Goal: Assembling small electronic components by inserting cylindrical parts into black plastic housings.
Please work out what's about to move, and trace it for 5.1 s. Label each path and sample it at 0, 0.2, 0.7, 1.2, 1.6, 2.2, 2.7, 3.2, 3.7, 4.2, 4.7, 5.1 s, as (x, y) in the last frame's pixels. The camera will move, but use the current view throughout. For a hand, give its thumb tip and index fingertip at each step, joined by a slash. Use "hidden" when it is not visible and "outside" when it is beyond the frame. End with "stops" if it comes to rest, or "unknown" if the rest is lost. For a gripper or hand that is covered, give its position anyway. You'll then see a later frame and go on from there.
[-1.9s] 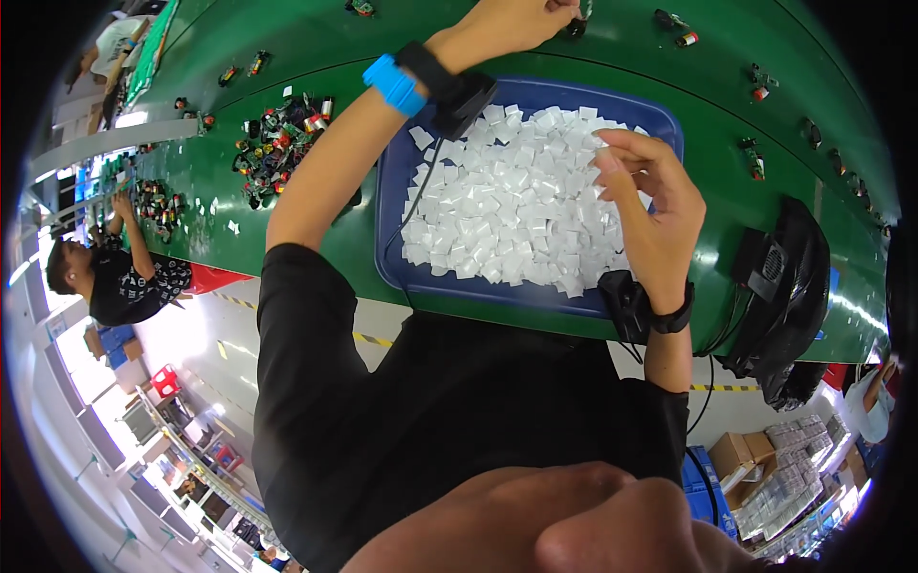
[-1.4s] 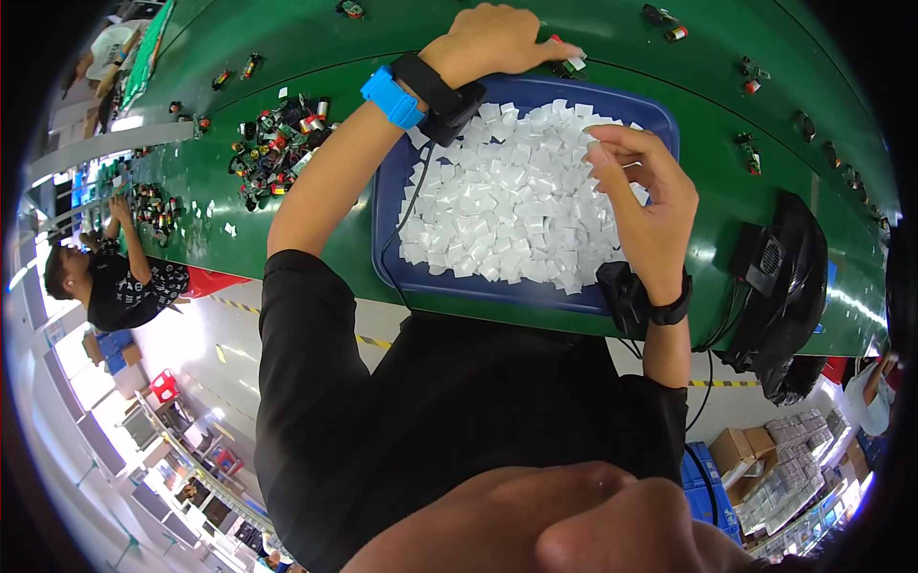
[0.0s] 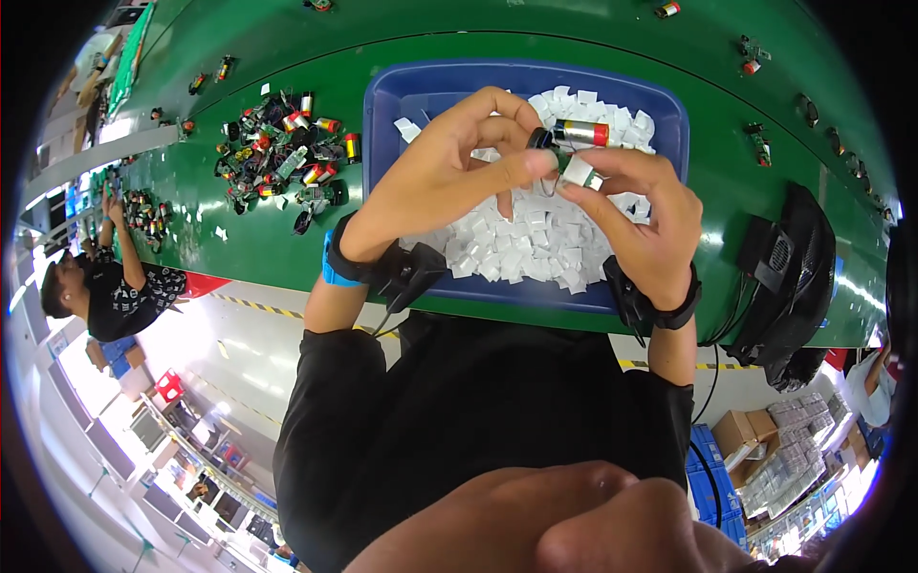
battery and circuit board assembly with black housing: (568, 149) (566, 140) (557, 133) (549, 133) (573, 171) (603, 167) (589, 169) (572, 183) (548, 185) (529, 184) (547, 178) (540, 167)
left hand: (539, 146)/(540, 128) (535, 137)/(541, 141) (535, 170)/(538, 138) (530, 167)/(534, 131) (534, 174)/(539, 147) (573, 199)/(579, 181) (568, 200)/(561, 184) (559, 201)/(554, 161) (528, 182)/(535, 168) (516, 151)/(537, 159) (541, 192)/(566, 175) (558, 205)/(564, 166)
right hand: (572, 190)/(589, 153) (572, 184)/(585, 168) (580, 174)/(587, 167) (615, 145)/(623, 116) (572, 174)/(580, 141) (602, 172)/(615, 143) (602, 177)/(607, 145) (587, 201)/(597, 174) (569, 190)/(582, 176) (556, 198)/(559, 197) (571, 196)/(560, 191) (580, 179)/(567, 173)

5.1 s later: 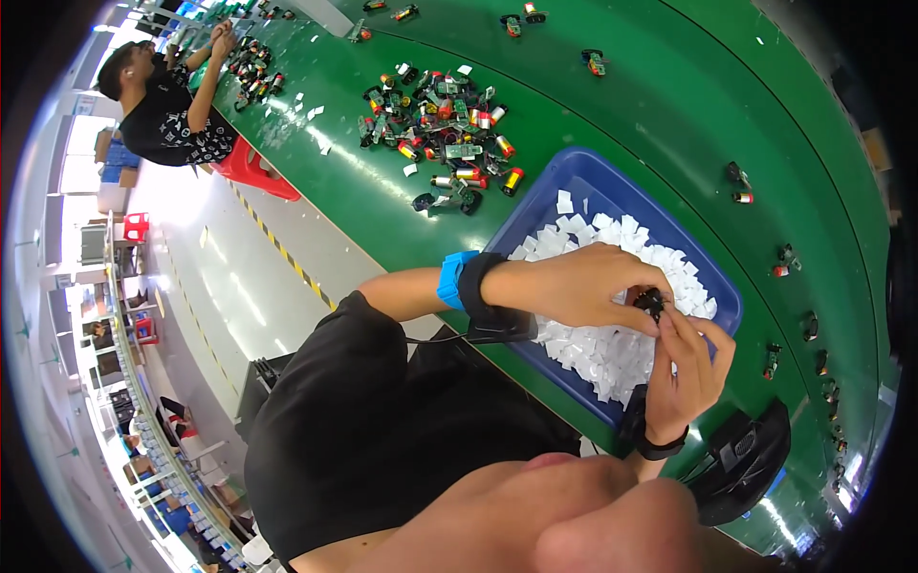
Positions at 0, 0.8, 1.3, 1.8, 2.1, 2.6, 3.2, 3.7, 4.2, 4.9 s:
battery and circuit board assembly with black housing: (650, 302) (662, 306) (662, 318) (700, 267) hidden hidden hidden hidden hidden hidden
battery and circuit board assembly with black housing: (594, 63) (594, 63) (594, 63) (594, 63) (594, 63) (730, 240) (675, 298) (660, 285) (649, 315) (648, 303)
left hand: (650, 335)/(663, 311) (646, 319)/(675, 287) (646, 324)/(681, 309) (687, 275)/(710, 260) (709, 136)/(716, 123) (736, 242)/(741, 226) (664, 293)/(684, 275) (654, 295)/(664, 283) (636, 305)/(644, 298) (643, 315)/(662, 301)
right hand: (665, 325)/(667, 318) (658, 330)/(677, 316) (665, 333)/(657, 314) (710, 326)/(697, 298) (692, 320)/(688, 298) (724, 318)/(735, 303) (677, 332)/(693, 327) (681, 323)/(693, 312) (652, 333)/(673, 317) (657, 335)/(670, 326)

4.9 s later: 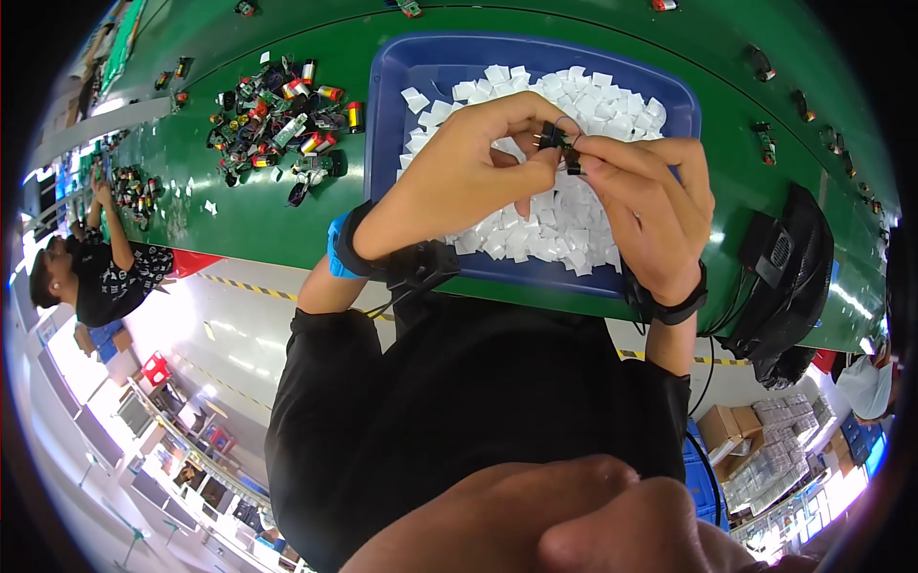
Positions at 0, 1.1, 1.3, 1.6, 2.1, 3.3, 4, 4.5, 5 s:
battery and circuit board assembly with black housing: (562, 146) (584, 146) (587, 146) (582, 166) (591, 170) (586, 150) (589, 155) (598, 157) (581, 151)
left hand: (557, 164)/(575, 135) (558, 176)/(572, 117) (569, 183)/(576, 117) (569, 191)/(574, 124) (564, 189)/(593, 138) (573, 163)/(576, 121) (568, 167)/(582, 120) (569, 167)/(591, 126) (573, 178)/(585, 130)
right hand: (592, 178)/(593, 160) (635, 142)/(584, 145) (618, 155)/(601, 136) (593, 187)/(623, 160) (587, 184)/(601, 157) (606, 160)/(618, 138) (615, 167)/(623, 154) (606, 171)/(640, 132) (605, 163)/(616, 121)

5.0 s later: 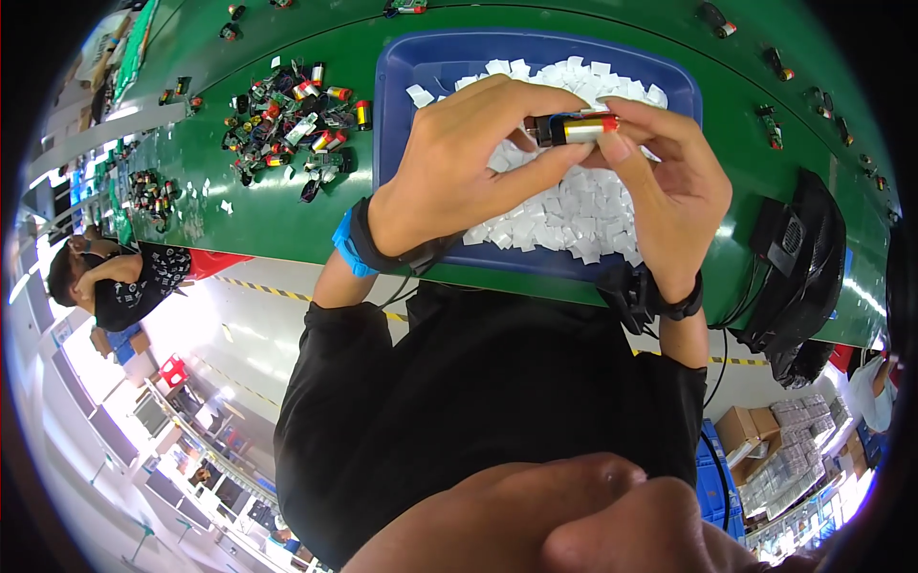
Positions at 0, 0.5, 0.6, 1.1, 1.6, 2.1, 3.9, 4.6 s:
battery and circuit board assembly with black housing: (406, 7) (406, 7) (406, 7) outside outside (608, 88) (572, 149) (573, 153)
left hand: (571, 160)/(578, 111) outside outside outside outside (574, 100)/(585, 58) (550, 145)/(549, 125) (558, 148)/(568, 119)
right hand: (600, 142)/(609, 101) (633, 125)/(633, 75) (619, 128)/(623, 71) (622, 128)/(620, 84) (615, 122)/(606, 90) (605, 121)/(576, 123) (587, 162)/(581, 129) (581, 181)/(594, 152)

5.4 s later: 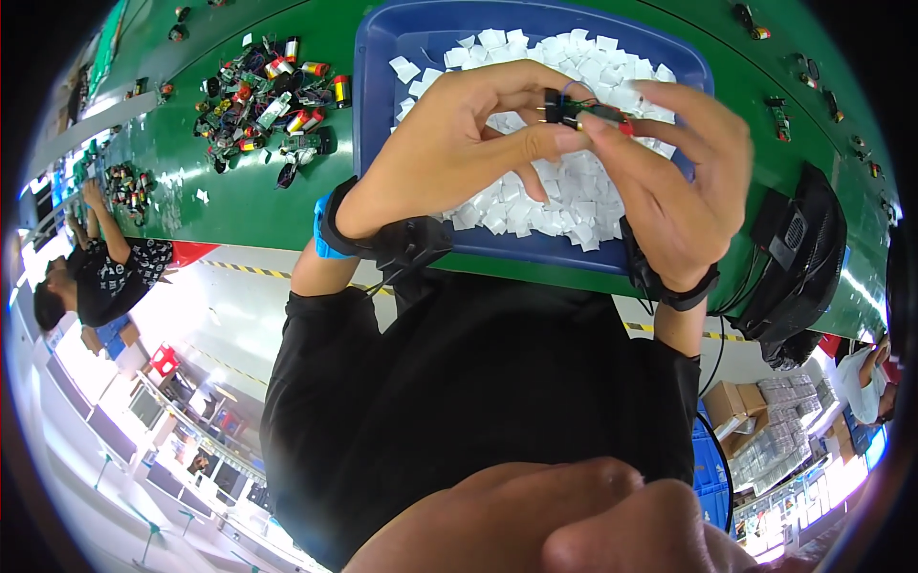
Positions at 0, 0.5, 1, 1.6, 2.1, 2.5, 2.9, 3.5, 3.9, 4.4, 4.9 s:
battery and circuit board assembly with black housing: hidden hidden hidden outside outside (649, 93) (602, 96) (563, 90) (583, 123) stops
left hand: (564, 145)/(589, 102) (576, 128)/(588, 79) (565, 124)/(592, 90) outside outside (607, 88)/(620, 68) (564, 79)/(565, 51) (558, 94)/(546, 85) (563, 119)/(564, 100) (562, 102)/(581, 77) (563, 142)/(598, 108)
right hand: (603, 129)/(617, 119) (613, 128)/(616, 107) (604, 129)/(598, 119) (638, 125)/(612, 93) (639, 110)/(626, 80) (653, 103)/(660, 71) (623, 137)/(620, 113) (632, 109)/(639, 84) (594, 142)/(605, 105) (590, 153)/(617, 133) (597, 142)/(625, 134)

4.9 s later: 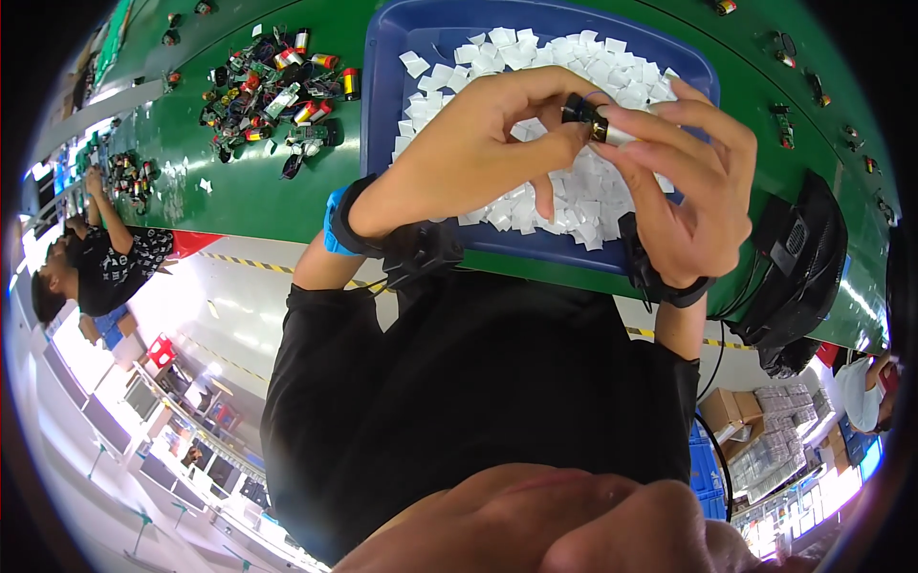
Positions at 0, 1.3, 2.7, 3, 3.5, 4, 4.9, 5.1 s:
battery and circuit board assembly with black housing: hidden hidden hidden hidden (609, 62) (581, 87) (587, 80) (578, 106)
left hand: (572, 140)/(607, 108) (580, 145)/(608, 88) outside outside (597, 45)/(626, 15) (532, 84)/(535, 54) (568, 104)/(570, 84) (574, 121)/(582, 97)
right hand: (605, 141)/(633, 134) (623, 135)/(604, 136) (605, 114)/(615, 75) (602, 113)/(608, 83) (640, 108)/(655, 80) (616, 132)/(623, 116) (635, 128)/(638, 97) (619, 122)/(621, 92)

